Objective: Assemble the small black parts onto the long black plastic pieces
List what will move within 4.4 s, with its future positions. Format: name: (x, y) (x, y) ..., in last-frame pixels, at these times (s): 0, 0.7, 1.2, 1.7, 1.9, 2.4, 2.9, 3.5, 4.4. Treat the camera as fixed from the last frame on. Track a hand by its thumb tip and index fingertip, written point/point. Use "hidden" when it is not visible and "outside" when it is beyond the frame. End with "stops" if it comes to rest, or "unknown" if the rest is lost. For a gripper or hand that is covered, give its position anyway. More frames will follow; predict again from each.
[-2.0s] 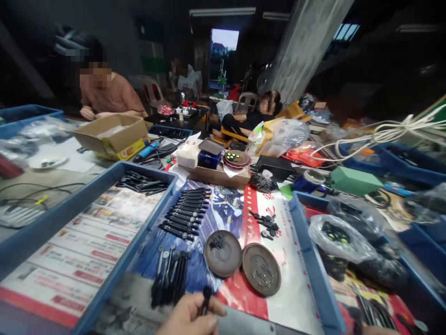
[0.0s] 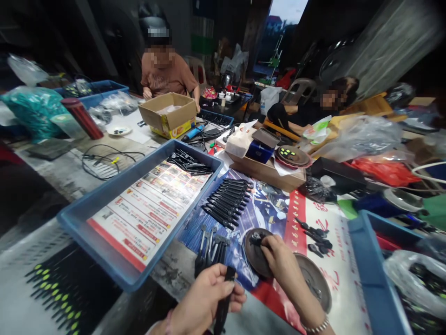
pair of long black plastic pieces: (224, 300) (225, 300) (229, 296) (230, 299) (234, 297) (233, 296) (241, 305) (245, 312) (239, 316)
small round washer: hidden hidden hidden hidden (268, 264) (263, 264) (256, 289) (256, 303) hidden
left hand: (240, 281)/(235, 277) (239, 279)/(234, 277) (242, 284)/(234, 280) (244, 289)/(236, 285) (247, 292)/(239, 288) (250, 293)/(240, 289) (250, 312)/(251, 308) (251, 320)/(261, 316) (259, 301)/(252, 301)
right hand: (264, 245)/(260, 247) (270, 259)/(265, 255) (270, 262)/(262, 256) (274, 269)/(269, 267) (271, 269)/(268, 270) (265, 265)/(260, 265) (258, 283)/(261, 298) (257, 296)/(263, 313) (259, 301)/(254, 291)

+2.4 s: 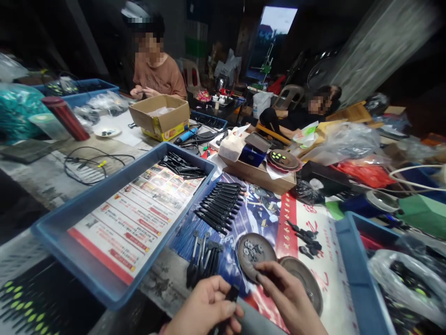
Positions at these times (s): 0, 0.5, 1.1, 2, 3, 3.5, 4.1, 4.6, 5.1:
pair of long black plastic pieces: (226, 307) (234, 316) (238, 323) (232, 328) (234, 329) (232, 312) (241, 315) (246, 323) (246, 317)
small black round part with stem: hidden hidden hidden hidden hidden (306, 250) (291, 275) (267, 310) (261, 307)
small round washer: (256, 271) (249, 298) (249, 313) hidden hidden hidden hidden hidden hidden
left hand: (243, 303)/(233, 298) (243, 323)/(244, 319) (244, 332)/(254, 326) (252, 312)/(245, 310) (253, 305)/(248, 315) (254, 306)/(240, 308) (254, 327)/(242, 312) (260, 330)/(250, 318) (261, 320)/(248, 314)
right hand: (258, 272)/(253, 272) (251, 292)/(254, 307) (250, 305)/(256, 323) (252, 310)/(247, 300) (246, 311)/(240, 306) (306, 249)/(305, 247) (286, 274)/(285, 275) (271, 295)/(267, 304) (267, 289)/(258, 297)

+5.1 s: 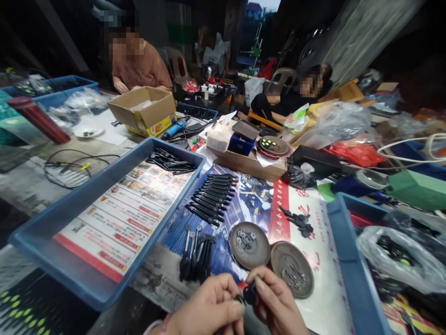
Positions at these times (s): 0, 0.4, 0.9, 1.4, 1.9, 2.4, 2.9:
pair of long black plastic pieces: (236, 305) (238, 316) (242, 320) (242, 310) (237, 292) (236, 289) (242, 297)
small black round part with stem: (250, 294) (247, 305) (251, 307) (249, 298) (245, 284) (242, 282) (249, 290)
left hand: (249, 307)/(238, 302) (246, 318)/(249, 297) (254, 321)/(253, 288) (253, 311)/(253, 284) (249, 295)/(244, 287) (243, 293)/(240, 286) (250, 304)/(249, 294)
right hand: (255, 277)/(248, 285) (254, 292)/(245, 300) (256, 287)/(247, 297) (257, 283)/(245, 288) (294, 271)/(293, 271) (289, 261)/(292, 270) (253, 299)/(259, 316)

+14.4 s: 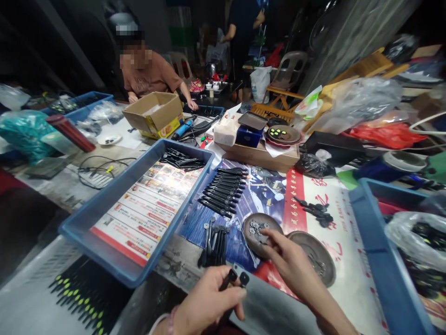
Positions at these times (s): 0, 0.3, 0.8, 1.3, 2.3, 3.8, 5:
pair of long black plastic pieces: (233, 287) (240, 290) (247, 301) (247, 305) (251, 312) (244, 288) (247, 284)
small round washer: (263, 237) (267, 284) (264, 297) (259, 301) hidden hidden hidden
left hand: (244, 290)/(242, 294) (251, 302)/(251, 304) (257, 316)/(253, 318) (257, 320)/(255, 324) (254, 300)/(249, 309) (253, 261)/(249, 268) (259, 278)/(248, 281)
right hand: (266, 245)/(258, 239) (269, 277)/(265, 280) (266, 286)/(267, 298) (262, 290)/(263, 303) (260, 294)/(261, 308) (243, 305)/(244, 311) (279, 236)/(281, 241)

